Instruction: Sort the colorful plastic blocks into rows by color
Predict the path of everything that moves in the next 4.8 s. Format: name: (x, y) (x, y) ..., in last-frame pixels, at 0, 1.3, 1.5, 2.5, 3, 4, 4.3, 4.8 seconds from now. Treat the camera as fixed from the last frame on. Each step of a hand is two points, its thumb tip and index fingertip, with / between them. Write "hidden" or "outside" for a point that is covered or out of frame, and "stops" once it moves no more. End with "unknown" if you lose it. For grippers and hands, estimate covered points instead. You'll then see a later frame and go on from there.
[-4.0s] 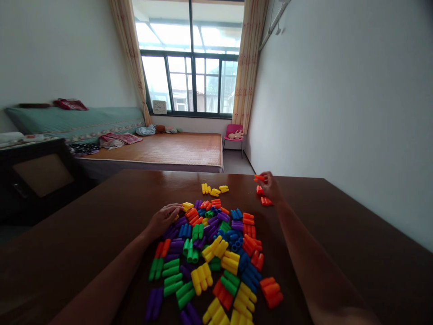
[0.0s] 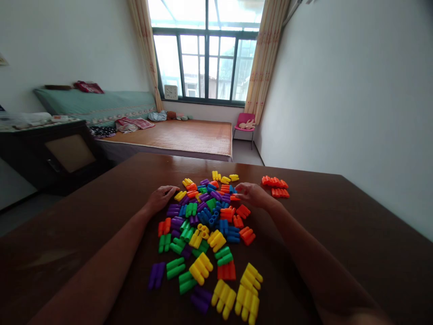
orange plastic block: hidden hidden hidden (227, 180) (285, 181) stops
left hand: (177, 188)/(180, 191) (179, 188)/(183, 186) (192, 196)/(195, 189) (202, 188)/(207, 188) (171, 184)/(171, 183) (191, 193)/(194, 191) (191, 190)/(195, 189) (194, 196)/(195, 197)
right hand: (236, 199)/(236, 193) (239, 200)/(239, 201) (237, 201)/(237, 202) (230, 187)/(227, 172) (288, 182)/(289, 179) (280, 175)/(276, 169) (237, 184)/(229, 179) (231, 191)/(224, 189)

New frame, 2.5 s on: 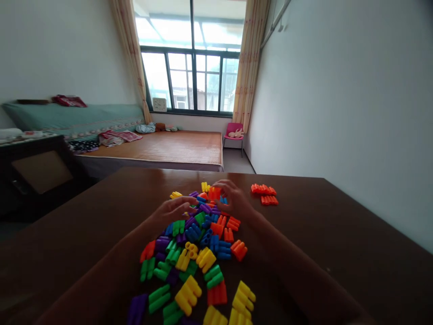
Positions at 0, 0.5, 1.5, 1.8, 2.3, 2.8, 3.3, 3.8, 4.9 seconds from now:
orange plastic block: (214, 193) (274, 189) stops
orange plastic block: hidden (180, 206) (180, 206) (180, 206) (182, 206) (197, 214) (271, 178) (279, 192) (278, 192)
left hand: (189, 204)/(195, 202) (157, 200)/(158, 200) (179, 209)/(183, 206) (178, 205)/(183, 204) (182, 212)/(184, 212) (192, 218)/(193, 217) (172, 202)/(174, 199) (166, 207)/(168, 204) (206, 200)/(205, 195)
right hand: (218, 200)/(214, 185) (276, 189)/(277, 186) (267, 183)/(263, 177) (225, 195)/(217, 191) (220, 204)/(213, 202) (207, 218)/(200, 202) (271, 179)/(273, 178) (281, 191)/(284, 193) (288, 188)/(286, 181)

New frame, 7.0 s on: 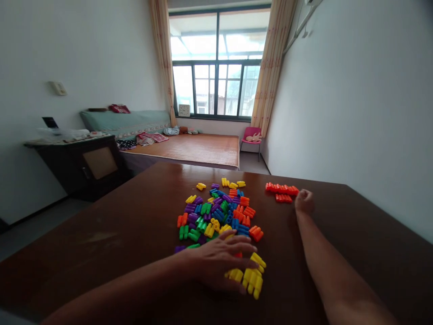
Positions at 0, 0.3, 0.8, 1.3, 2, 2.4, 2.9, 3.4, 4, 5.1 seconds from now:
orange plastic block: (245, 201) (246, 200) (247, 197) (260, 204) (261, 203) (267, 193) stops
yellow three-tube block: (258, 263) (248, 241) (241, 237) stops
yellow three-tube block: (252, 282) (246, 257) (237, 249) stops
yellow three-tube block: (235, 274) (229, 263) (222, 249) stops
left hand: (243, 291)/(259, 268) (242, 266)/(255, 260) (202, 186)/(205, 185) (193, 193)/(194, 192) (193, 194)/(195, 194) (194, 194)/(195, 194) (194, 195)/(195, 194) (194, 195)/(195, 195) (193, 195)/(195, 194) (192, 196)/(196, 198)
right hand: (295, 186)/(294, 186) (243, 197)/(245, 196) (248, 198)/(248, 196) (276, 203)/(264, 198) (265, 201)/(262, 200) (270, 195)/(269, 193) (274, 196)/(268, 197) unknown

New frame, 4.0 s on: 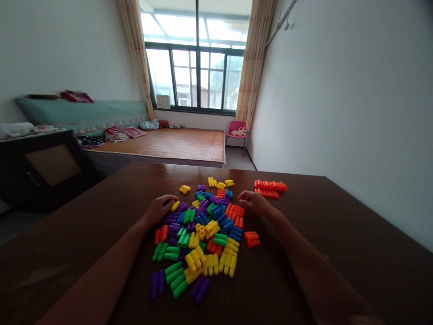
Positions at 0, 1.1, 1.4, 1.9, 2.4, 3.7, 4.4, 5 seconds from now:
yellow plastic block: hidden (207, 230) (203, 234) hidden hidden (267, 211) (264, 215) (261, 219)
right hand: (241, 201)/(241, 200) (213, 229)/(212, 218) (210, 231)/(210, 220) (235, 211)/(234, 210) (227, 224)/(225, 216) (270, 209)/(271, 203) (248, 204)/(246, 198) (241, 207)/(237, 198)

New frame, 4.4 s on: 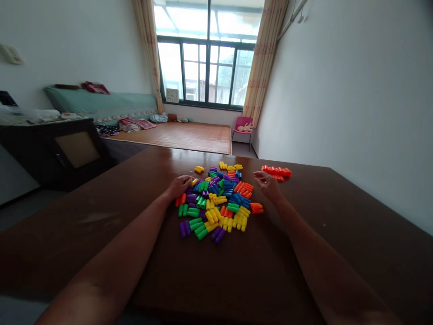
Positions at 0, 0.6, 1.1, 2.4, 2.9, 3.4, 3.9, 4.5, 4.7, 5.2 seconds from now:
yellow plastic block: hidden (244, 174) (283, 187) hidden (271, 183) stops
yellow plastic block: hidden hidden (213, 215) (213, 215) (215, 214) (215, 208) (256, 183) (290, 187) (285, 187) (279, 191)
right hand: (256, 180)/(253, 176) (250, 180)/(246, 173) (287, 186)/(287, 182) (269, 179)/(267, 174) (213, 225)/(210, 211) (213, 214)/(208, 203) (254, 174)/(251, 177) (288, 182)/(291, 180) (287, 185)/(290, 184) (281, 192)/(284, 192)

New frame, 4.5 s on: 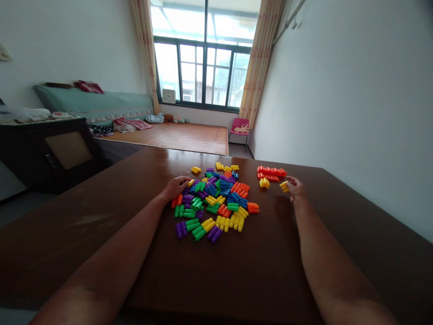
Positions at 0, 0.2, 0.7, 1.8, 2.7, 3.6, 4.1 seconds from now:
yellow plastic block: (285, 187) (280, 187) (274, 191) (266, 190) hidden (266, 190) (266, 190)
yellow two-tube block: (235, 168) (235, 168) (235, 168) (235, 168) (232, 168) (273, 185) (271, 184)
right hand: (283, 182)/(286, 180) (282, 185)/(284, 184) (276, 192)/(279, 192) (269, 190)/(273, 191) (233, 169)/(233, 167) (275, 188)/(275, 181) (277, 185)/(275, 182)

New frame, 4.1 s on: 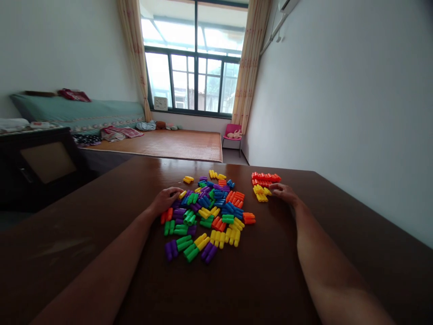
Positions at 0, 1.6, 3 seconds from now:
yellow two-tube block: (222, 177) (277, 186) (268, 191)
right hand: (272, 192)/(270, 188) (277, 182)/(278, 182) (266, 183)/(266, 177)

